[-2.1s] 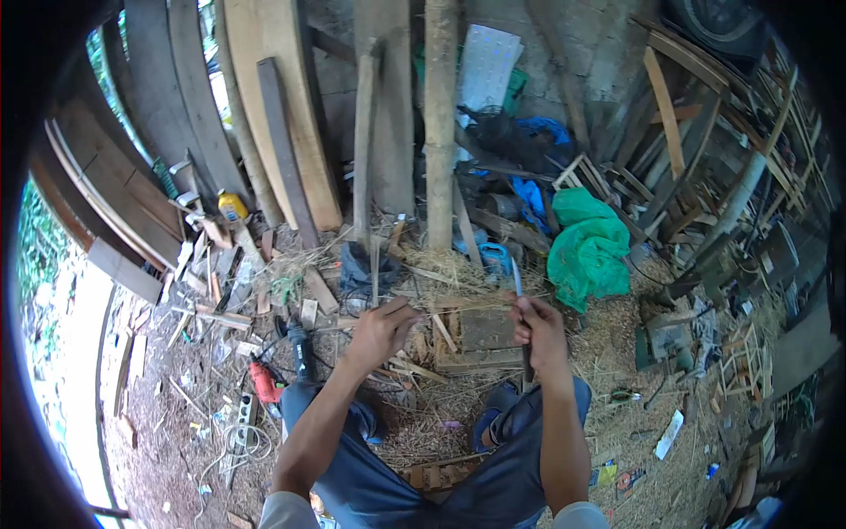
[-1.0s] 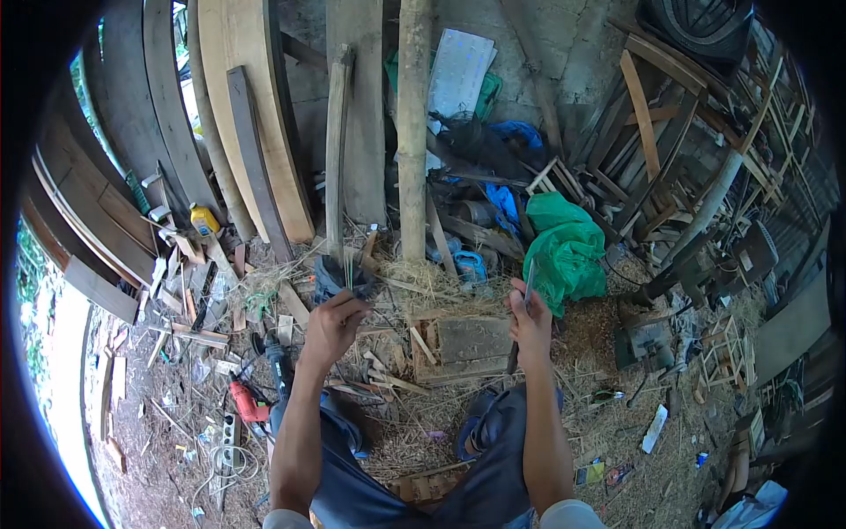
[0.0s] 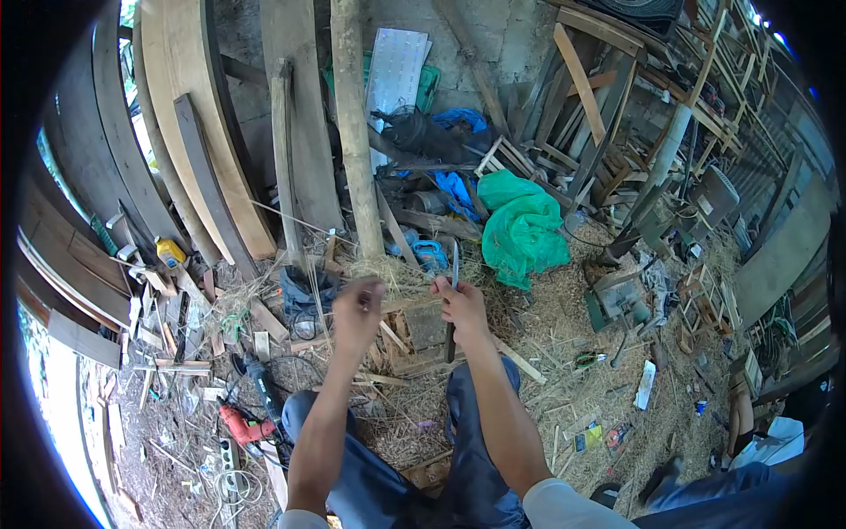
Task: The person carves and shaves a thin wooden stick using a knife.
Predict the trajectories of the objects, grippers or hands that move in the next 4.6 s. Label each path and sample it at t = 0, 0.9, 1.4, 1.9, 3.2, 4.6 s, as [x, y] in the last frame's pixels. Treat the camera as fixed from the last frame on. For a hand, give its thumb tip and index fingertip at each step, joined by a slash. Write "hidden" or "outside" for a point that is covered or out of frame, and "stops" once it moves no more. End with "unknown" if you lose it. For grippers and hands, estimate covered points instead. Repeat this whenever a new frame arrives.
knife with a dark handle: [452, 300] [424, 302] [381, 285] [394, 263] [337, 301] [267, 416]
thin wooden stick: [341, 238] [315, 271] [307, 279] [324, 287] [291, 317] [238, 431]
left hand: [381, 289]/[378, 281] [344, 280]/[348, 276] [321, 284]/[317, 273] [321, 288]/[320, 282] [310, 301]/[311, 294] [244, 430]/[240, 426]
right hand: [438, 278]/[436, 286] [405, 294]/[406, 297] [366, 285]/[372, 290] [377, 263]/[380, 266] [330, 290]/[324, 293] [251, 403]/[252, 414]

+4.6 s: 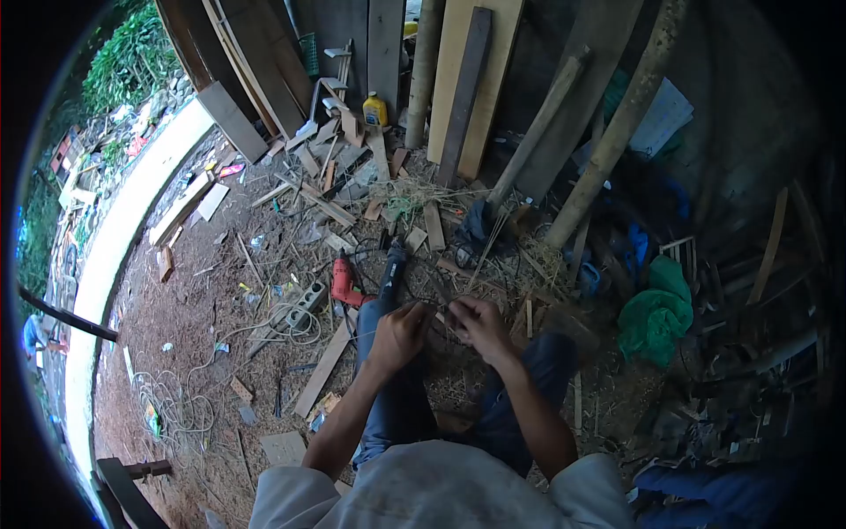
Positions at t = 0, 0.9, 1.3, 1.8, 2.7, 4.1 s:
knife with a dark handle: [457, 321] [472, 323] [484, 321] [484, 321] [518, 314] [486, 319]
thin wooden stick: [420, 315] [431, 326] [432, 327] [447, 332] [447, 332] [458, 330]
left hand: [428, 319]/[427, 313] [431, 332]/[433, 327] [427, 331]/[425, 329] [446, 339]/[446, 334] [440, 339]/[438, 338] [455, 335]/[456, 332]
right hand: [453, 304]/[443, 312] [472, 306]/[464, 311] [481, 308]/[474, 303] [485, 313]/[475, 316] [513, 301]/[508, 293] [487, 314]/[474, 318]

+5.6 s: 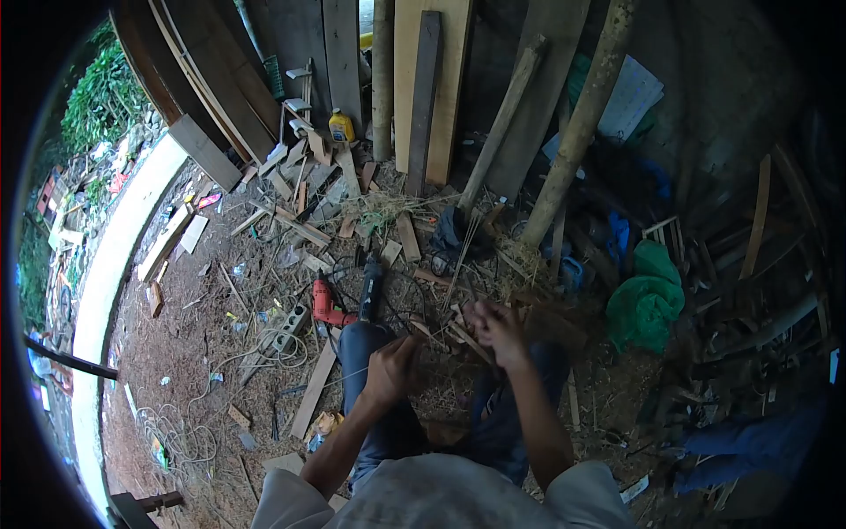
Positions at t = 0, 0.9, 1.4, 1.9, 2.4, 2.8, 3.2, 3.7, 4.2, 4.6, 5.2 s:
knife with a dark handle: [481, 321] [471, 329] [494, 319] [480, 324] [523, 313] [486, 322] [541, 308] [495, 321] [491, 322] [535, 312] [475, 327]
thin wooden stick: [420, 339] [419, 348] [418, 345] [427, 348] [413, 342] [432, 346] [414, 341] [432, 352] [434, 341] [415, 341] [431, 344]
right hand: [479, 303]/[466, 308] [468, 313]/[460, 321] [485, 301]/[475, 308] [478, 312]/[465, 317] [520, 295]/[508, 296] [480, 312]/[469, 318] [542, 285]/[528, 288] [494, 310]/[482, 318] [485, 312]/[475, 318] [535, 290]/[525, 294] [476, 322]/[463, 317]

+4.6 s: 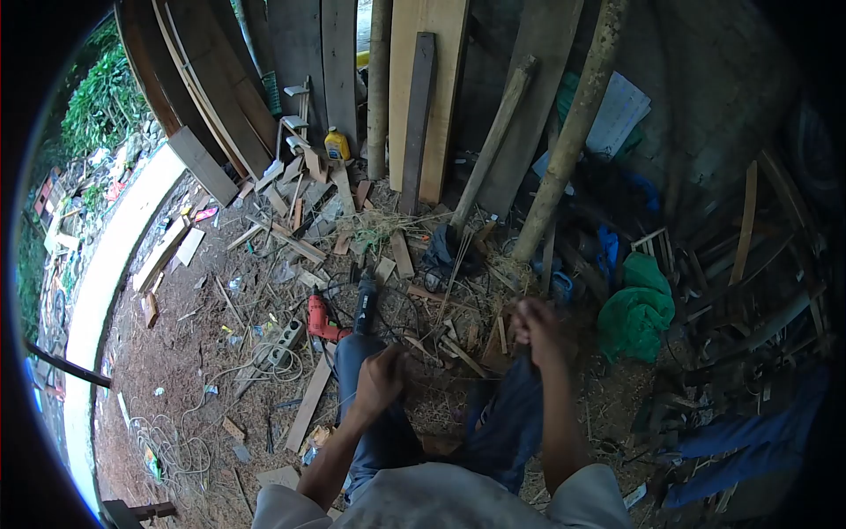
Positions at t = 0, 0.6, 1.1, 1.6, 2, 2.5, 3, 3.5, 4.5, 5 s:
knife with a dark handle: [525, 321] [468, 337] [496, 329] [499, 331] [485, 334] [481, 335] [568, 315] [474, 344] [580, 317] [504, 337]
thin wooden stick: [410, 350] [425, 353] [426, 350] [435, 347] [435, 343] [444, 348] [408, 355] [446, 353] [436, 350] [457, 351]
left hand: [405, 359]/[405, 355] [420, 360]/[421, 355] [419, 360]/[421, 354] [428, 358]/[433, 351] [429, 353]/[434, 345] [438, 355]/[440, 352] [398, 362]/[400, 362] [444, 359]/[445, 355] [424, 358]/[424, 355] [451, 361]/[456, 356]
right hand: [524, 301]/[515, 305] [469, 332]/[456, 327] [492, 319]/[478, 321] [499, 316]/[485, 313] [480, 326]/[466, 327] [479, 329]/[466, 327] [568, 293]/[557, 295] [473, 339]/[457, 335] [580, 304]/[566, 302] [503, 334]/[486, 334]

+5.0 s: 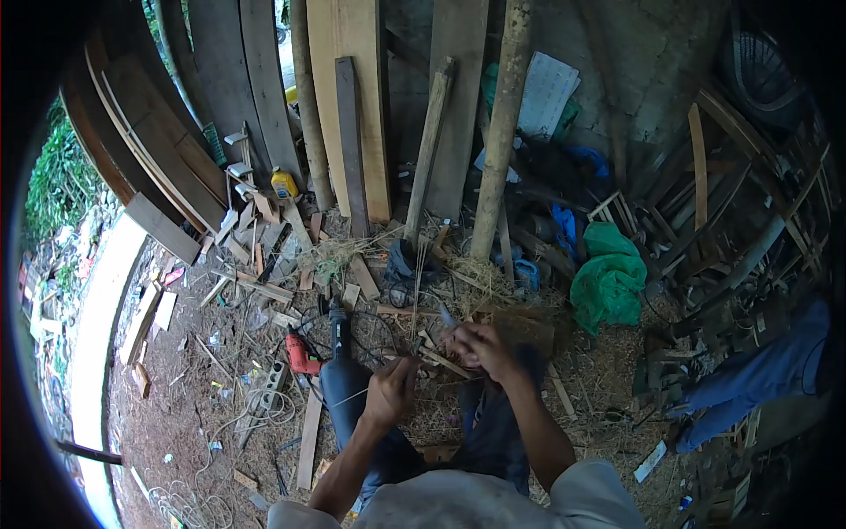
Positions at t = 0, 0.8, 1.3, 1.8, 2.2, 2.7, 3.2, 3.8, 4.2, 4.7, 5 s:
knife with a dark handle: [461, 336] [464, 336] [523, 313] [471, 334] [456, 348] [503, 328] [440, 353] [494, 323] [537, 308] [464, 338] [519, 312]
thin wooden stick: [418, 358] [413, 361] [391, 353] [417, 363] [421, 365] [402, 357] [418, 360] [413, 366] [391, 354] [421, 361] [410, 370]
left hand: [414, 369]/[417, 363] [405, 374]/[410, 361] [383, 362]/[382, 360] [412, 371]/[412, 371] [414, 369]/[413, 369] [393, 365]/[395, 368] [414, 365]/[416, 364] [406, 375]/[407, 373] [381, 366]/[383, 367] [417, 367]/[418, 365] [397, 377]/[400, 378]
right hand: [459, 333]/[444, 337] [456, 324]/[443, 331] [519, 293]/[504, 297] [467, 321]/[452, 329] [451, 336]/[436, 343] [497, 310]/[484, 319] [436, 347]/[422, 350] [488, 308]/[475, 316] [536, 285]/[519, 291] [457, 329]/[441, 337] [520, 293]/[503, 301]

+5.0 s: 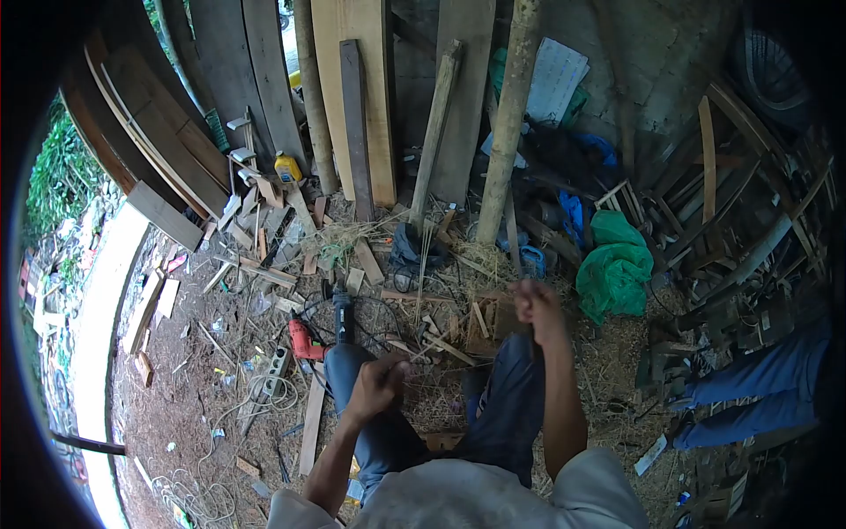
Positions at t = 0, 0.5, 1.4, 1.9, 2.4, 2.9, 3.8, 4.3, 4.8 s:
knife with a dark handle: [527, 299] [455, 334] [462, 340] [478, 329] [502, 305] [460, 329] [501, 329] [538, 331] [559, 334]
thin wooden stick: [415, 357] [427, 348] [418, 328] [407, 310] [416, 334] [436, 338] [485, 330] [526, 330] [536, 328]
left hand: [401, 364]/[405, 366] [420, 355]/[421, 352] [414, 319]/[414, 318] [400, 323]/[406, 308] [412, 337]/[411, 333] [429, 343]/[429, 340] [467, 344]/[468, 339] [485, 351]/[496, 342] [474, 352]/[492, 340]
right hand: [529, 280]/[511, 288] [453, 323]/[437, 331] [440, 343]/[440, 336] [459, 338]/[460, 331] [502, 298]/[500, 278] [456, 324]/[446, 329] [498, 322]/[485, 323] [537, 326]/[525, 329] [564, 320]/[553, 318]

